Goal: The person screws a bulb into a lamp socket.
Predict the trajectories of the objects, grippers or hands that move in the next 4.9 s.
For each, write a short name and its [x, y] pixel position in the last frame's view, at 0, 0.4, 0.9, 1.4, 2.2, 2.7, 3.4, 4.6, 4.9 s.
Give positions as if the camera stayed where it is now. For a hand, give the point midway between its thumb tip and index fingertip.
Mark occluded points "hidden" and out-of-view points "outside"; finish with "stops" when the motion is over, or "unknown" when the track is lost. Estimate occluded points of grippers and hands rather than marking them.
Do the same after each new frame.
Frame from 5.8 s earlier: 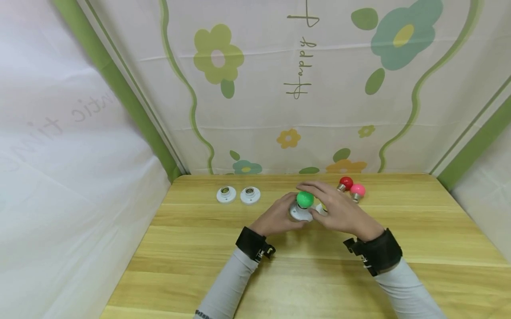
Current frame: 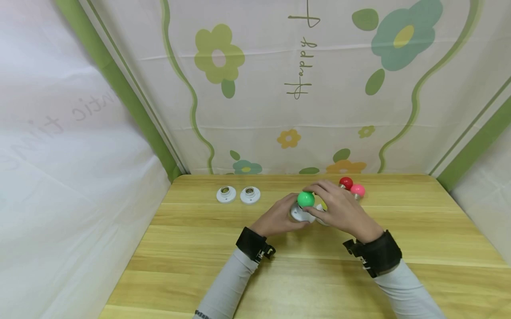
left hand: [310, 213] [310, 213] [310, 211] [311, 213] [310, 212] [311, 213] [312, 212] [306, 208] [303, 205]

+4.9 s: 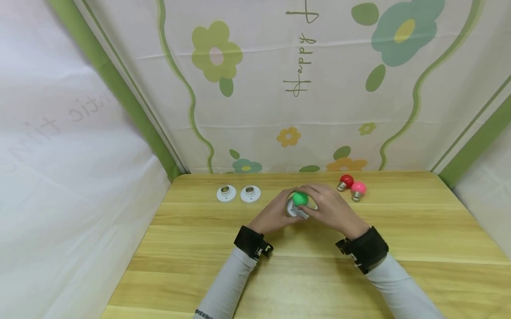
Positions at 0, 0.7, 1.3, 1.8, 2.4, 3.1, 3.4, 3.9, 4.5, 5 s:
left hand: [303, 204] [297, 204] [295, 202] [291, 199] [273, 193] [258, 189] [255, 191] [254, 194] stops
right hand: [298, 201] [297, 205] [298, 206] [300, 202] [327, 185] [356, 181] [360, 183] stops

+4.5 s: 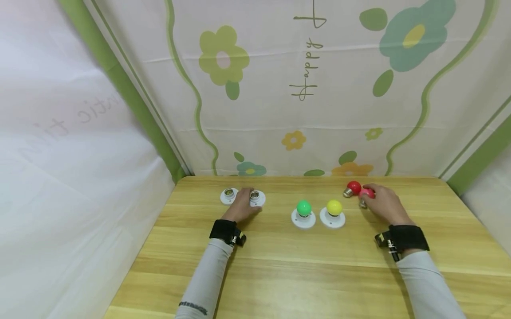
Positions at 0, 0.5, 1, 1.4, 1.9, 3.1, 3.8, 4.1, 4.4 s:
pink light bulb: [367, 195] [368, 195] [367, 189] [364, 183] [348, 181] [320, 181] [310, 183] [307, 185] [307, 186]
white round lamp socket: [256, 198] [259, 198] [263, 197] [270, 197] [277, 197] [293, 194] [301, 199] stops
left hand: [258, 199] [260, 200] [266, 199] [273, 199] [279, 199] [296, 197] [309, 200] stops
right hand: [365, 191] [367, 190] [368, 186] [362, 180] [348, 180] [320, 182] [310, 184] stops

